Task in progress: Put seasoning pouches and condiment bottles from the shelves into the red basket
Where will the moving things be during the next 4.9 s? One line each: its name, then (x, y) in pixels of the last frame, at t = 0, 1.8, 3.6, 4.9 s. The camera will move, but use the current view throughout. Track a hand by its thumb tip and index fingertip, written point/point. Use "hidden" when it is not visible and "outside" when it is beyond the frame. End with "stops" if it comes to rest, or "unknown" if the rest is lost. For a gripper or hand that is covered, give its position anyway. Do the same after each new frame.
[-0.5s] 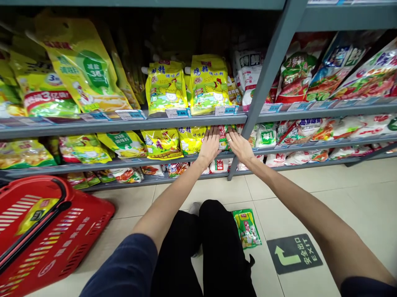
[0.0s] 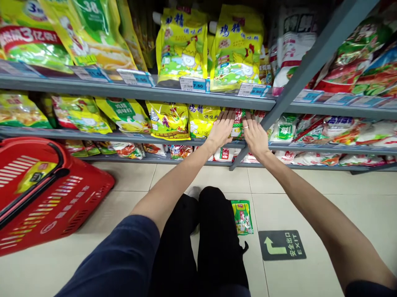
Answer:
red shopping basket: (43, 194) outside outside outside
small green seasoning packet: (241, 217) (184, 192) outside outside
left hand: (230, 137)/(234, 114) outside outside unknown
right hand: (246, 130)/(242, 118) (181, 211)/(186, 201) outside/(9, 224) unknown

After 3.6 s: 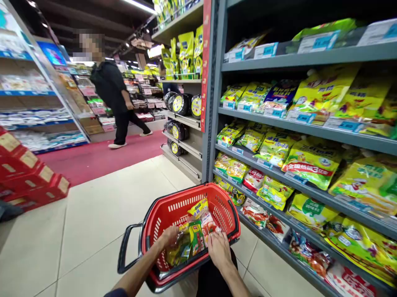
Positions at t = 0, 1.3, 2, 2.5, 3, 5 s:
red shopping basket: (189, 233) (205, 209) stops
yellow-green spouted pouch with food photo: hidden (304, 231) (293, 255) (377, 282) outside hidden
left hand: (180, 232)/(179, 232) (283, 204)/(287, 203) (274, 243)/(275, 231) outside/(332, 289) outside unknown
right hand: (211, 236)/(207, 238) (333, 245)/(317, 224) (328, 279)/(311, 252) outside unknown

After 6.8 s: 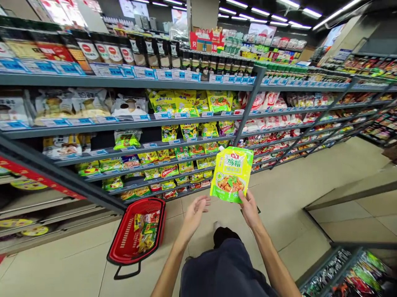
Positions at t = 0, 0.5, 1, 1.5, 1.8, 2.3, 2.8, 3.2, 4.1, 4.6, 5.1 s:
yellow-green spouted pouch with food photo: (231, 174) (228, 186) (223, 182) (220, 182) (214, 178) (202, 174) (203, 169) (219, 160) (238, 169) (236, 161) (239, 148)
left hand: (205, 200)/(207, 197) (229, 196)/(227, 197) (226, 193)/(222, 194) (225, 192)/(223, 195) (213, 186)/(213, 187) (199, 180)/(197, 178) (200, 176)/(198, 174) (218, 164)/(214, 163) (237, 172)/(234, 174) (230, 110)/(222, 101) (227, 109)/(221, 101)
right hand: (240, 192)/(236, 186) (239, 190)/(234, 191) (234, 187)/(229, 188) (232, 184)/(227, 185) (220, 180)/(218, 179) (206, 180)/(206, 174) (208, 177)/(209, 167) (227, 166)/(228, 158) (248, 170)/(243, 169) (246, 164)/(242, 162) (247, 153)/(246, 149)

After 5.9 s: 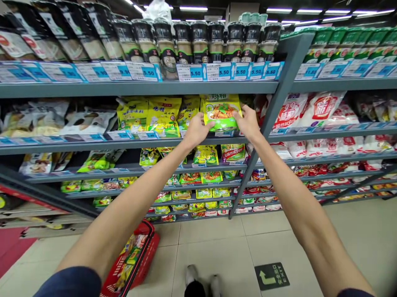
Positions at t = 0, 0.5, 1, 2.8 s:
left hand: (217, 120)/(210, 116) (216, 127)/(208, 120) (219, 124)/(209, 119) (202, 96)/(202, 103)
right hand: (230, 107)/(233, 103) (227, 118)/(228, 116) (227, 118)/(232, 115) (239, 101)/(240, 105)

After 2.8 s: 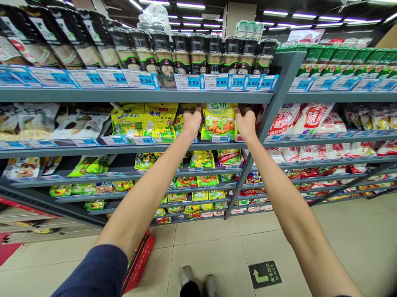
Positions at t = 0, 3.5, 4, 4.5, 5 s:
yellow spouted pouch with cartoon chicken: hidden (67, 287) outside outside hidden
left hand: (199, 104)/(199, 110) outside outside unknown

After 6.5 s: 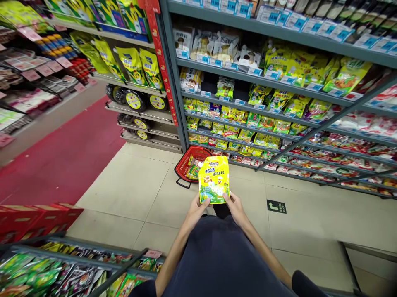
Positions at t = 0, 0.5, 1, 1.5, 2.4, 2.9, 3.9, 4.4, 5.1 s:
yellow spouted pouch with cartoon chicken: (214, 180) (219, 186) (215, 187) (222, 185) (259, 157) (302, 165) (311, 146) (310, 155) (309, 154)
left hand: (210, 199)/(210, 192) (212, 204)/(213, 198) (207, 203)/(209, 199) (216, 205)/(216, 198) (259, 180)/(252, 174) (303, 180)/(292, 174) (315, 156)/(305, 158) (321, 163)/(310, 167) (319, 163)/(306, 164)
right hand: (225, 194)/(220, 191) (230, 199)/(223, 199) (229, 202)/(221, 196) (233, 203)/(226, 196) (269, 182)/(262, 173) (311, 182)/(296, 175) (319, 157)/(307, 154) (323, 161)/(309, 164) (324, 165)/(311, 163)

